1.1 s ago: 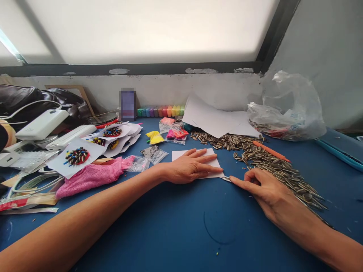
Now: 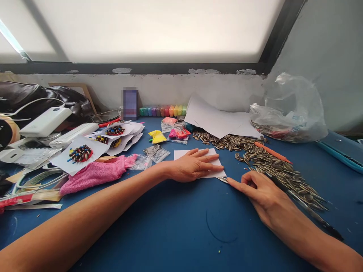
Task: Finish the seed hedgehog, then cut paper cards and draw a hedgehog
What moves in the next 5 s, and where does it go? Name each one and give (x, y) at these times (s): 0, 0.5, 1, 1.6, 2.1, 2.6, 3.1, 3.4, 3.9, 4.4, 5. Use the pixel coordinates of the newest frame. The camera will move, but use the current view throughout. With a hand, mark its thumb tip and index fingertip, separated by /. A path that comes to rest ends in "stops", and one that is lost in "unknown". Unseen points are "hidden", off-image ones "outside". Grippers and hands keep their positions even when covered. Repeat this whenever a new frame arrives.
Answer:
silver craft knife: (225, 181) (222, 181) (219, 181) (226, 178) (225, 179) (224, 180) (223, 179) (222, 179) (220, 181) (216, 182) (210, 184)
right hand: (247, 190)/(225, 181) (244, 190)/(222, 182) (241, 190)/(219, 183) (244, 187)/(226, 178) (245, 188)/(224, 179) (245, 188)/(223, 179) (244, 189)/(224, 179) (244, 189)/(223, 180) (244, 190)/(220, 181) (240, 191)/(216, 182) (234, 192)/(209, 182)

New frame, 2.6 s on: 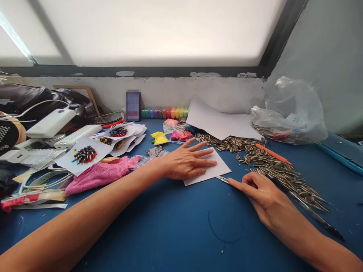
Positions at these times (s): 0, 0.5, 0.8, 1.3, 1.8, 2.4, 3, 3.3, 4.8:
silver craft knife: (225, 181) (225, 180) (223, 180) (221, 181) (217, 182) (209, 185) (199, 186) (195, 186) (259, 174)
left hand: (207, 171)/(217, 165) (207, 171)/(218, 164) (205, 171)/(217, 164) (207, 171)/(217, 164) (207, 171)/(218, 164) (206, 170)/(217, 164) (203, 171)/(218, 164) (207, 171)/(217, 163) (207, 166)/(208, 154)
right hand: (246, 189)/(224, 179) (245, 189)/(225, 180) (245, 190)/(224, 180) (245, 191)/(221, 181) (241, 191)/(217, 182) (235, 193)/(210, 183) (228, 195)/(203, 187) (223, 194)/(200, 188) (271, 183)/(258, 182)

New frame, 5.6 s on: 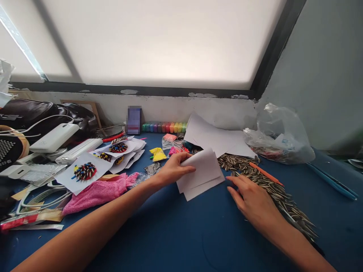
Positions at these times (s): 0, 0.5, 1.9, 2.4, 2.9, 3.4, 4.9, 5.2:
folded white paper: (199, 169) (200, 162) (209, 162) (209, 162) (220, 172) (214, 168) (216, 171) (215, 172)
white paper card: (205, 187) (217, 186) (206, 232) stops
left hand: (196, 170)/(195, 162) (196, 162)/(191, 159) (198, 194)/(201, 194) (204, 178)/(205, 173) (206, 181)/(209, 178) (205, 181)/(207, 174) (211, 183)/(211, 176) (211, 185)/(213, 176)
right hand: (230, 185)/(223, 179) (229, 178)/(225, 181) (262, 192)/(266, 202) (262, 200)/(262, 206) (259, 189)/(257, 196) (231, 181)/(225, 175) (217, 184)/(216, 174) (217, 182)/(216, 173)

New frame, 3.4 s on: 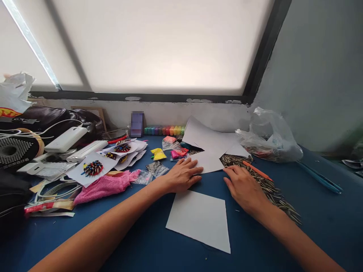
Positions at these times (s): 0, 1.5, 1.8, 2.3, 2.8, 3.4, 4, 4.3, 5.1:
folded white paper: (206, 161) (209, 165) (208, 166) (214, 157) (213, 158) (215, 137) (214, 146) stops
left hand: (201, 177)/(203, 171) (206, 178)/(207, 173) (207, 180)/(209, 173) (212, 165)/(214, 158) (210, 165)/(213, 162) (200, 141)/(212, 135) (212, 169)/(212, 161) (209, 171)/(212, 164) (204, 154)/(207, 154)
right hand: (225, 176)/(220, 172) (212, 180)/(212, 172) (212, 178)/(212, 170) (218, 174)/(219, 167) (220, 176)/(220, 171) (224, 161)/(224, 150) (217, 170)/(218, 160) (221, 171)/(221, 163) (216, 169)/(215, 162)

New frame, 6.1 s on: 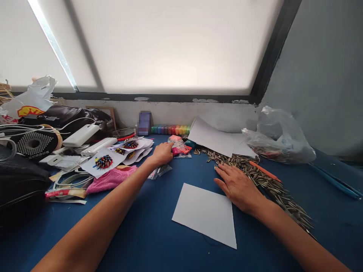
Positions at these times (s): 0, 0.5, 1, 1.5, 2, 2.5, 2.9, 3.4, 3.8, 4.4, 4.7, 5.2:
white paper card: (206, 213) (206, 213) (206, 213) (206, 213) (206, 214) (207, 217) (209, 212) (210, 214) (211, 204) (205, 216) (205, 216) (209, 219)
black and clear pen: hidden (298, 222) (298, 222) (298, 222) (298, 222) (298, 222) (298, 222) (298, 222) (269, 188) (257, 159) (267, 159) (249, 176)
left hand: (176, 151)/(174, 146) (181, 151)/(183, 152) (178, 153)/(184, 145) (185, 153)/(190, 146) (191, 190)/(193, 184) (195, 194)/(196, 187) (197, 193)/(193, 189) (196, 190)/(196, 189) (196, 183)/(198, 185) (225, 177)/(236, 177) (231, 187)/(237, 194) (211, 222)/(219, 194)
right hand: (214, 178)/(214, 168) (212, 181)/(212, 172) (216, 180)/(214, 172) (220, 181)/(216, 181) (223, 191)/(223, 198) (229, 179)/(226, 182) (268, 184)/(271, 189) (262, 191)/(264, 185) (259, 171)/(256, 168) (242, 159)/(238, 151) (246, 150)/(244, 156) (228, 162)/(223, 162)

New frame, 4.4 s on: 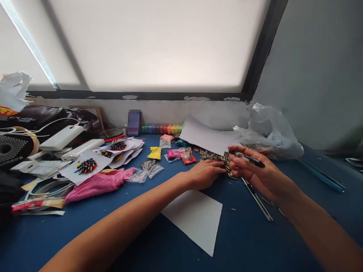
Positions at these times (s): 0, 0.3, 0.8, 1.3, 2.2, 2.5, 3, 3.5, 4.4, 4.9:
white paper card: (196, 218) (196, 218) (200, 223) (206, 196) (197, 200) stops
black and clear pen: (247, 158) (257, 157) (240, 175) (222, 187) (218, 173) (215, 174) (205, 179) (203, 176) stops
left hand: (217, 176)/(228, 176) (223, 187)/(228, 193) (201, 226)/(210, 195) (205, 201)/(197, 175) (186, 211)/(192, 176) (187, 212)/(194, 177) (187, 212)/(192, 173) unknown
right hand: (232, 158)/(229, 150) (237, 149)/(235, 154) (219, 162)/(215, 161) (210, 175)/(205, 172) (200, 176)/(209, 190) (193, 178)/(200, 190) (189, 180)/(190, 192) (186, 179)/(190, 190) (185, 181)/(191, 194) (186, 182)/(188, 191)

